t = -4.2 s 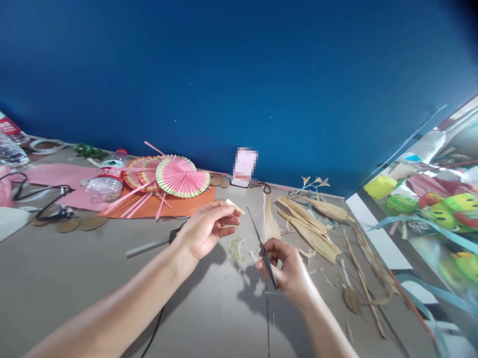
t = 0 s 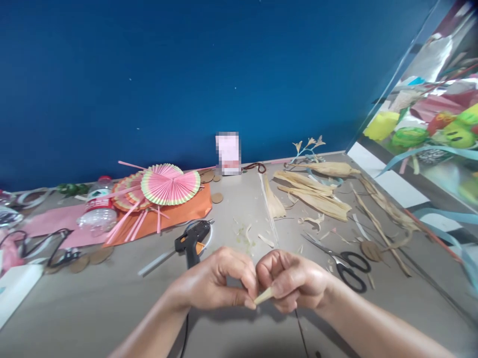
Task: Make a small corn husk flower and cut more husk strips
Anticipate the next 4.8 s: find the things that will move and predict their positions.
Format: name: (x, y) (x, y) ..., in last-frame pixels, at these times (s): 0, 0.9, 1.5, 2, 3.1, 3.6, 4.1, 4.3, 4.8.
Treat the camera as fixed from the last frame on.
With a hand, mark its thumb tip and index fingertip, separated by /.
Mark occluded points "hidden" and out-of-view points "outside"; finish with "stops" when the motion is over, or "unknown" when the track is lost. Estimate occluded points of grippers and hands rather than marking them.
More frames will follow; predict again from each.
small corn husk strip: (264, 296) (262, 257) (258, 277) (242, 226) (230, 216) (236, 224) (247, 230) (248, 233) (249, 241)
small curved corn husk petal: (266, 241) (266, 241) (266, 241) (267, 240) (248, 225) stops
left hand: (257, 309)/(254, 315) (257, 274)/(250, 277) (251, 280)/(245, 284) (239, 237)/(240, 239) (231, 228)/(225, 230) (234, 233)/(230, 235) (241, 241)/(243, 228) (243, 240)/(246, 237) (249, 242)/(248, 247)
right hand: (273, 296)/(275, 290) (257, 273)/(261, 268) (290, 247)/(290, 247) (273, 244)/(271, 242) (263, 233)/(257, 228) (255, 232)/(255, 237) (264, 229)/(257, 231) (262, 233)/(253, 235) (258, 240)/(247, 237)

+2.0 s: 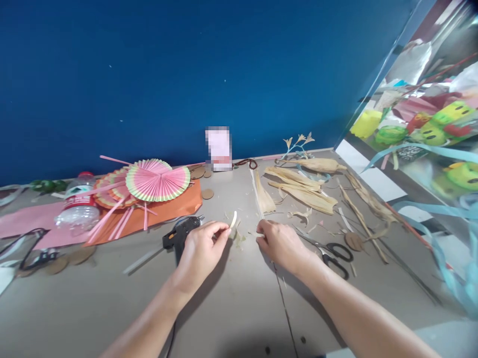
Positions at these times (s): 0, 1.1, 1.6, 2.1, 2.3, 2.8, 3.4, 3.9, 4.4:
small corn husk strip: (233, 221) (221, 211) (227, 219) (238, 225) (238, 228) (239, 235) (242, 245) (245, 248) (240, 231)
small curved corn husk petal: (258, 235) (238, 220) stops
left hand: (230, 232)/(231, 234) (221, 223)/(216, 225) (224, 228)/(221, 230) (232, 236)/(234, 223) (233, 235)/(237, 232) (239, 236)/(239, 241) (245, 245)/(238, 250) (239, 250)/(234, 255) (234, 239)/(234, 242)
right hand: (263, 238)/(262, 236) (254, 228)/(248, 223) (246, 227)/(246, 232) (254, 224)/(248, 225) (252, 227)/(243, 229) (248, 234)/(237, 231) (245, 246)/(245, 247) (252, 248)/(254, 246) (295, 200)/(295, 203)

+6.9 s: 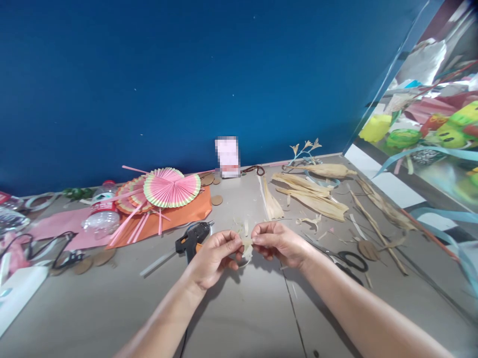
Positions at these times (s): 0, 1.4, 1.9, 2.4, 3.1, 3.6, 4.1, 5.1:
small corn husk strip: (247, 242) (237, 231) (248, 246) (245, 241) (242, 237) (241, 235) (239, 233) (245, 243)
left hand: (244, 240)/(239, 246) (243, 237)/(245, 248) (250, 248)/(250, 257) (249, 243)/(245, 253) (245, 245)/(241, 252) (243, 244)/(238, 251) (242, 241)/(239, 250) (245, 246)/(243, 254)
right hand: (253, 240)/(256, 241) (246, 249)/(246, 251) (249, 239)/(252, 243) (248, 243)/(249, 245) (245, 247)/(248, 250) (244, 247)/(248, 249) (259, 277)/(255, 273) (249, 250)/(251, 252)

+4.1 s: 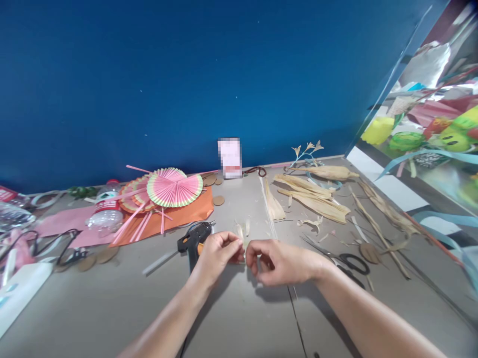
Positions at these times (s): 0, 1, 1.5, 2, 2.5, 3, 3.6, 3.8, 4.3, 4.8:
small corn husk strip: (240, 234) (246, 244) (245, 244) (243, 244) (240, 236) (252, 243) (253, 243) (252, 241) (253, 236) (252, 241)
left hand: (244, 241)/(240, 250) (246, 246)/(244, 254) (245, 249)/(242, 254) (243, 248)/(239, 254) (242, 241)/(239, 250) (250, 248)/(251, 262) (254, 248)/(250, 254) (251, 247)/(247, 254) (247, 241)/(244, 249) (251, 245)/(248, 253)
right hand: (260, 277)/(256, 273) (251, 250)/(253, 252) (252, 249)/(254, 253) (269, 226)/(270, 227) (264, 278)/(251, 273) (250, 252)/(253, 249) (252, 247)/(258, 246) (257, 242)/(263, 241) (261, 227)/(260, 233) (255, 241)/(261, 240)

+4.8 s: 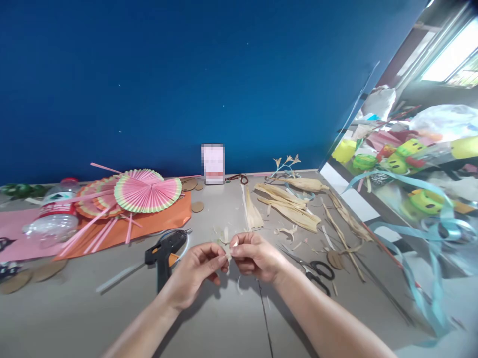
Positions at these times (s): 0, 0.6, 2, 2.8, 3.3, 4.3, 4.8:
small corn husk strip: (229, 251) (220, 239) (229, 248) (229, 247) (230, 242) (238, 227) (238, 227)
left hand: (227, 254)/(223, 263) (215, 241)/(214, 240) (225, 252)/(223, 261) (222, 249)/(218, 258) (219, 245)/(219, 248) (242, 328)/(264, 301) outside/(267, 296)
right hand: (231, 250)/(237, 249) (268, 216)/(264, 209) (220, 254)/(228, 255) (231, 243)/(233, 243) (242, 236)/(236, 233) (316, 230)/(309, 231) (311, 247)/(306, 251)

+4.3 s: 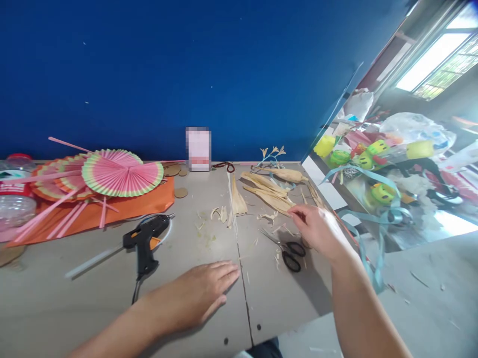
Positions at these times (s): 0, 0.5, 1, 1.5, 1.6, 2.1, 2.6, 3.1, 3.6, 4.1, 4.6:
wide tapered corn husk: (238, 199) (238, 199) (237, 197) (224, 206) (222, 208) (216, 218) (222, 221) (223, 218) (201, 222) (203, 227) (207, 234)
left hand: (224, 299)/(245, 276) (234, 336)/(248, 272) (230, 292)/(241, 266) (218, 217)/(222, 216) (219, 219)/(216, 220) (212, 222)/(207, 226) (211, 218)/(209, 226) (209, 219)/(206, 227) (208, 216)/(213, 223) (200, 212)/(204, 219) (210, 220)/(200, 238)
right hand: (295, 215)/(289, 216) (289, 231)/(285, 234) (241, 207)/(243, 194) (232, 221)/(230, 216) (231, 222)/(231, 219) (222, 222)/(222, 223) (218, 221)/(219, 224) (224, 218)/(221, 221) (219, 233)/(216, 221) (211, 233)/(220, 242) (207, 237)/(217, 243)

